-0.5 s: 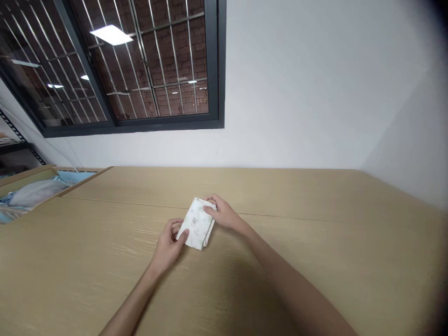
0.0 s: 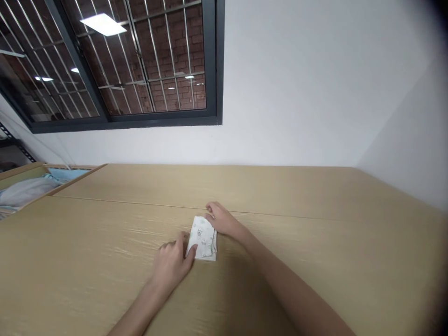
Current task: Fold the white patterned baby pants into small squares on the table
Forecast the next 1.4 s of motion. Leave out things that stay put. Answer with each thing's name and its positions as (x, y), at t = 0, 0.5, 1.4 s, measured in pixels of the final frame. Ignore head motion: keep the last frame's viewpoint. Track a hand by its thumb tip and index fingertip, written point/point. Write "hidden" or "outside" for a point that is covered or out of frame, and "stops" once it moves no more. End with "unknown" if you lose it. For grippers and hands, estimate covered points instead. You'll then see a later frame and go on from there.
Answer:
left hand: (191, 243)/(187, 238) (216, 282)/(219, 256) (219, 282)/(216, 250)
right hand: (206, 214)/(204, 209) (181, 273)/(168, 250) (208, 227)/(200, 213)

